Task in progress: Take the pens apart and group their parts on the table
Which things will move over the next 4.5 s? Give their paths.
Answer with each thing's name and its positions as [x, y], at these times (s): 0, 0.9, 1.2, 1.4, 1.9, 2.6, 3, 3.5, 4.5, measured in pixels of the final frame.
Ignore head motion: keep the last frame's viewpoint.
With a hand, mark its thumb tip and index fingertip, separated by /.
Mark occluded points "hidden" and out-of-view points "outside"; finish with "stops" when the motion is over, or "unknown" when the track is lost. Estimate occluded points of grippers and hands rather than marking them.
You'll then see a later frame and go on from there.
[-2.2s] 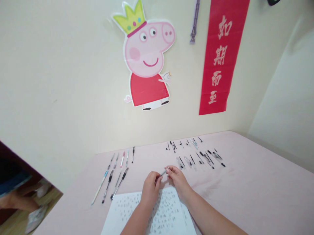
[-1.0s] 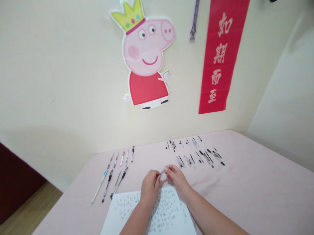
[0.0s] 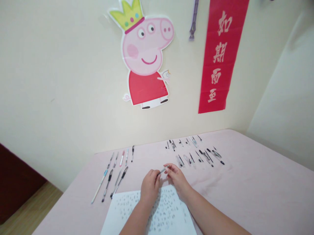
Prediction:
gray pen tip section: [164, 170] [170, 165] [173, 162] [170, 168] [170, 172] [168, 179] [168, 179] [163, 177] hidden
left hand: [159, 175]/[162, 175] [158, 175]/[162, 173] [155, 175]/[159, 173] [154, 174]/[158, 172] [154, 174]/[157, 172] [157, 176]/[161, 174] [157, 176]/[160, 174] [154, 173]/[156, 171] [156, 175]/[158, 170]
right hand: [165, 168]/[164, 166] [170, 163]/[169, 163] [176, 161]/[174, 163] [171, 165]/[170, 163] [168, 173]/[168, 160] [168, 168]/[165, 163] [171, 165]/[170, 159] [166, 177]/[161, 174] [163, 177]/[156, 168]

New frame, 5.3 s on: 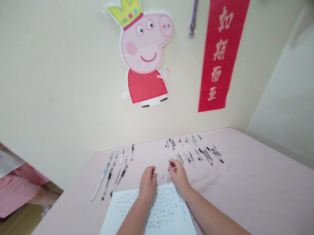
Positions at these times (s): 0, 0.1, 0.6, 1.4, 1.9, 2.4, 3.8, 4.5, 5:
translucent pen barrel: [154, 172] [154, 172] [155, 173] [154, 173] [151, 169] [148, 169] [151, 171] [160, 175] hidden
black pen refill: [171, 164] [169, 165] [167, 170] [164, 171] [162, 170] [159, 172] [164, 172] [167, 171] [166, 168]
left hand: [154, 174]/[156, 169] [154, 174]/[156, 168] [155, 174]/[157, 166] [158, 175]/[156, 166] [153, 169]/[150, 164] [151, 168]/[147, 164] [154, 171]/[153, 167] [162, 179]/[161, 169] [162, 173]/[161, 165]
right hand: [171, 166]/[168, 162] [170, 168]/[167, 165] [170, 171]/[166, 169] [164, 172]/[162, 173] [165, 173]/[160, 171] [164, 176]/[159, 174] [166, 174]/[162, 175] [173, 170]/[167, 167] [174, 168]/[170, 160]

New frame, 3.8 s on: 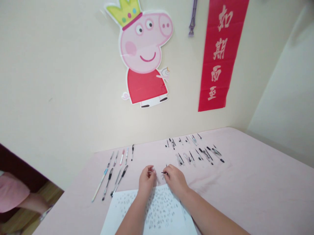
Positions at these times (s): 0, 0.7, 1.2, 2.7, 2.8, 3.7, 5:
translucent pen barrel: [152, 171] [161, 175] hidden hidden hidden hidden hidden
black pen refill: [164, 172] [167, 171] [166, 168] [159, 143] stops
gray pen tip section: [162, 178] [162, 178] hidden hidden hidden [157, 147] [158, 147]
left hand: [155, 171]/[154, 167] [162, 179]/[161, 169] [163, 173]/[162, 165] [159, 145]/[157, 141] unknown
right hand: [166, 174]/[163, 175] [173, 170]/[167, 167] [174, 168]/[170, 160] [171, 166]/[168, 160] stops

